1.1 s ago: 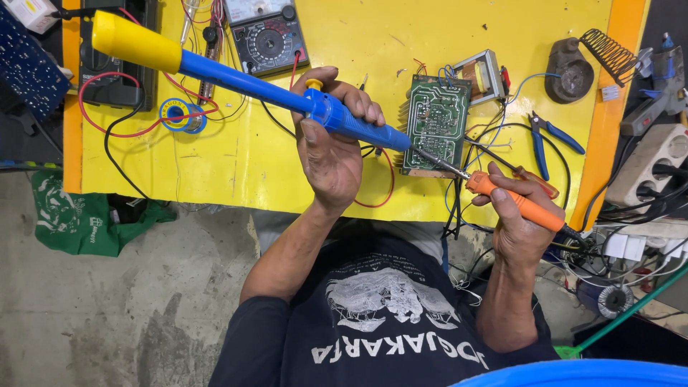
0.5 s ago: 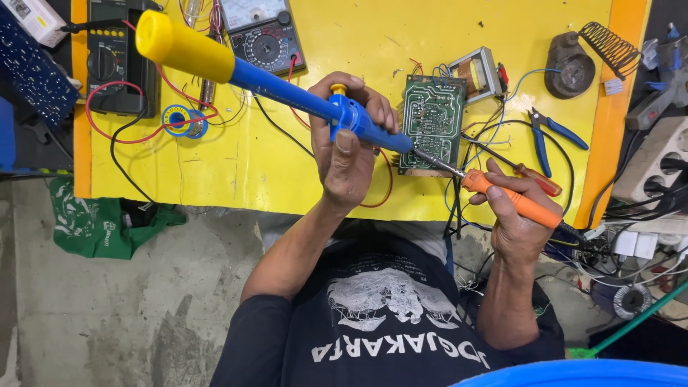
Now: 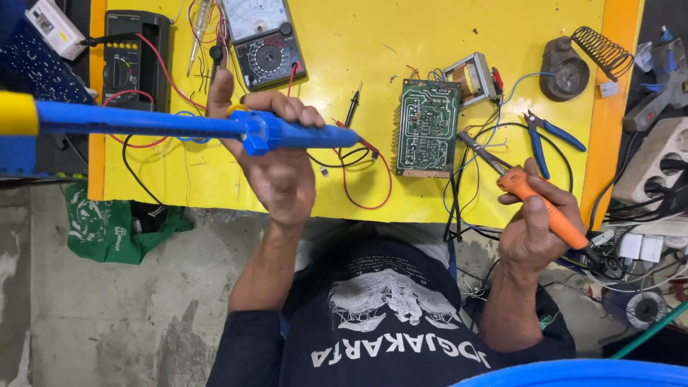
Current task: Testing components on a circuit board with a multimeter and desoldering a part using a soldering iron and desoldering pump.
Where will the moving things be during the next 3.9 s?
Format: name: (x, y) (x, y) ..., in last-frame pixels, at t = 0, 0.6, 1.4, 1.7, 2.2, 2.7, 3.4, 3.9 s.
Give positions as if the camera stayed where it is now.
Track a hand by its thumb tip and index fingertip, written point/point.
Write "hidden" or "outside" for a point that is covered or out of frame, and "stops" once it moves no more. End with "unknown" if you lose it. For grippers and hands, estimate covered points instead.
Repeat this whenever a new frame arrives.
blue and yellow desoldering pump: (204, 127) (375, 121) (385, 117) (386, 113) (379, 109) (363, 89) (356, 83) (361, 94)
orange soldering iron: (521, 187) (475, 135) (473, 152) (467, 150) (470, 148) (469, 134) (467, 101) (426, 71)
green circuit board: (428, 127) (427, 130) (428, 136) (425, 135) (426, 133) (414, 122) (409, 132) (401, 135)
left hand: (280, 174)/(225, 79) (386, 150)/(371, 134) (401, 156)/(386, 137) (394, 152)/(386, 134) (390, 152)/(385, 130) (375, 124)/(374, 97) (371, 124)/(359, 95) (373, 136)/(364, 101)
right hand: (531, 199)/(534, 183) (431, 165)/(476, 136) (421, 176)/(462, 163) (415, 175)/(457, 160) (416, 173)/(459, 158) (408, 160)/(460, 140) (409, 135)/(457, 104) (389, 120)/(420, 82)

